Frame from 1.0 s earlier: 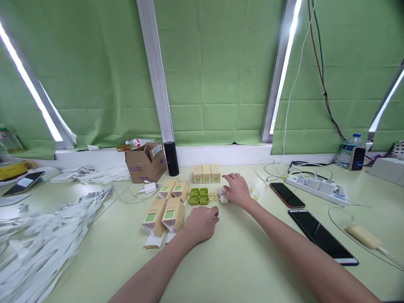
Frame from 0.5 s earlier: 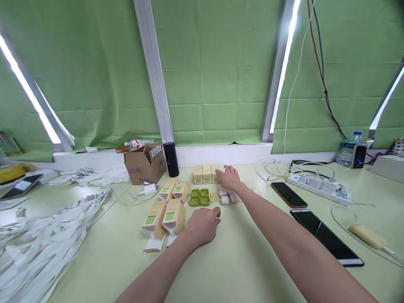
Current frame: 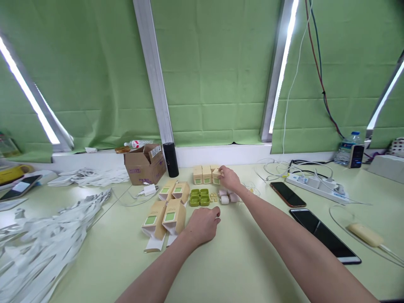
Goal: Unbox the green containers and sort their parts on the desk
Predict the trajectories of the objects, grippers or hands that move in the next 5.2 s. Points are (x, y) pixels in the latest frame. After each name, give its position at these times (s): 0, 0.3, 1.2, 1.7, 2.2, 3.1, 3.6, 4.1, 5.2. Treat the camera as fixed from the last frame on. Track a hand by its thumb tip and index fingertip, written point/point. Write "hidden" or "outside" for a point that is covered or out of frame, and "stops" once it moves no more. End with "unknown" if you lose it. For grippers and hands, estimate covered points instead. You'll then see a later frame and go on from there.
small tan carton with green label: (217, 176) (219, 183) (223, 210) (224, 209) (225, 210) (220, 202) (220, 201) (224, 202) (227, 202)
left hand: (217, 220)/(217, 218) (210, 201)/(212, 202) (216, 215)/(218, 196) (213, 217)/(215, 195) (222, 217)/(219, 202) (215, 206)/(221, 201) (217, 209)/(224, 204) (217, 210)/(221, 200) (218, 211)/(222, 193)
right hand: (221, 176)/(219, 171) (225, 178)/(227, 172) (231, 215)/(226, 199) (236, 209)/(230, 201) (238, 208)/(231, 199) (229, 208)/(228, 190) (230, 214)/(226, 192) (236, 208)/(231, 191) (247, 197)/(237, 190)

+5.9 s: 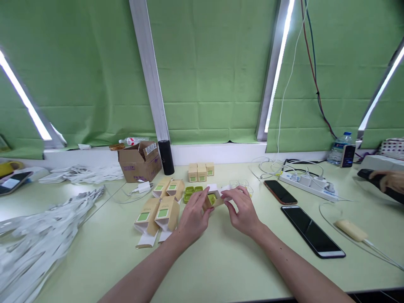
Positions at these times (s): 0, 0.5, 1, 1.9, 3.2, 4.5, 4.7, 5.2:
green container lid: (212, 199) (211, 198) (213, 199) (219, 198) (219, 211) stops
right hand: (229, 202)/(221, 196) (224, 204)/(220, 197) (224, 207)/(219, 201) (225, 193)/(227, 198) (220, 206)/(221, 208) (220, 199)/(217, 199) (224, 196)/(219, 195) (222, 195)/(219, 195)

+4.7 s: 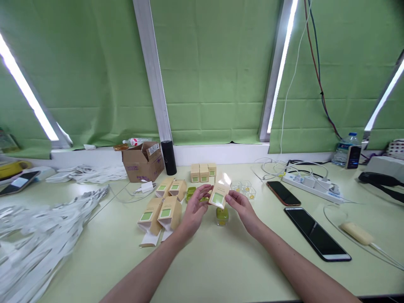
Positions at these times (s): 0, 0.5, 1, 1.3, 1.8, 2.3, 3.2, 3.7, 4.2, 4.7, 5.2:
left hand: (210, 203)/(210, 187) (215, 204)/(213, 187) (215, 204)/(213, 188) (215, 204)/(213, 188) (215, 207)/(213, 189) (213, 212)/(214, 189) (215, 213)/(215, 186) (216, 205)/(215, 186) (215, 214)/(215, 186) (217, 211)/(215, 185) (212, 203)/(217, 187)

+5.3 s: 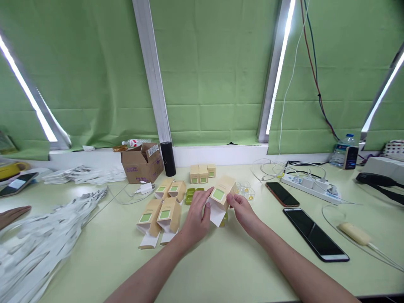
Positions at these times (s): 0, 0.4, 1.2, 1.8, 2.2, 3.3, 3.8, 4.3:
small tan carton with green label: (221, 195) (220, 196) (224, 197) (223, 198) (216, 192) (202, 181) (226, 163) hidden
left hand: (209, 203)/(215, 189) (212, 203)/(212, 192) (213, 204)/(213, 188) (216, 202)/(216, 205) (202, 197)/(204, 195) (200, 190)/(198, 195) (203, 191)/(205, 190) (206, 195)/(208, 194)
right hand: (228, 193)/(220, 200) (225, 198)/(217, 201) (229, 193)/(221, 194) (227, 195)/(222, 197) (236, 189)/(229, 193) (217, 204)/(212, 197) (232, 167)/(234, 169) unknown

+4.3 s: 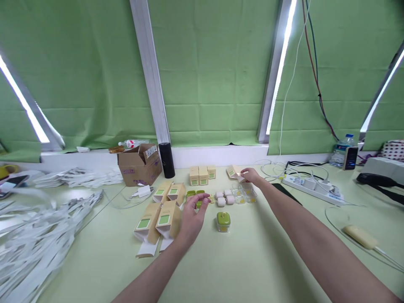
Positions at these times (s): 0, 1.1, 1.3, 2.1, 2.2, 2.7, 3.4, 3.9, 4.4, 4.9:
green container lid: (223, 219) (224, 218) (223, 213) (221, 204) (223, 205) (224, 207) (227, 213) (228, 215) (228, 215) (224, 209)
clear plastic container base: (223, 227) (224, 226) (223, 221) (222, 211) (223, 212) (228, 212) (231, 207) stops
left hand: (207, 198)/(209, 197) (220, 230)/(222, 211) (222, 223)/(219, 208) (221, 209)/(219, 203) (220, 209)/(218, 203) (215, 204)/(216, 200) (216, 217)/(223, 220) (214, 217)/(222, 222) (215, 215)/(221, 220) (211, 209)/(213, 213)

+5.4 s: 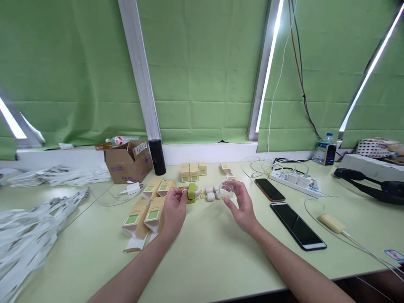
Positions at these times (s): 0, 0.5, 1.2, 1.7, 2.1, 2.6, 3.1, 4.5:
green container lid: (193, 191) (192, 194) (193, 194) (193, 195) (195, 197) (198, 200) (201, 204) (200, 200)
clear plastic container base: (226, 191) (240, 191) (241, 197) (243, 200) stops
white container insert: (198, 193) (199, 195) (200, 195) (200, 196) (201, 197) (202, 199) (206, 202) (206, 201)
left hand: (189, 189)/(185, 194) (191, 189)/(186, 195) (193, 191)/(187, 196) (194, 190)/(187, 196) (196, 196)/(191, 199) (199, 201)/(195, 204) (204, 201)/(203, 208) (200, 202)/(205, 196)
right hand: (226, 197)/(227, 186) (247, 192)/(243, 195) (251, 203)/(247, 204) (252, 200)/(249, 194) (226, 194)/(220, 183) (204, 209)/(200, 194) (203, 209)/(203, 198) (207, 205)/(201, 196)

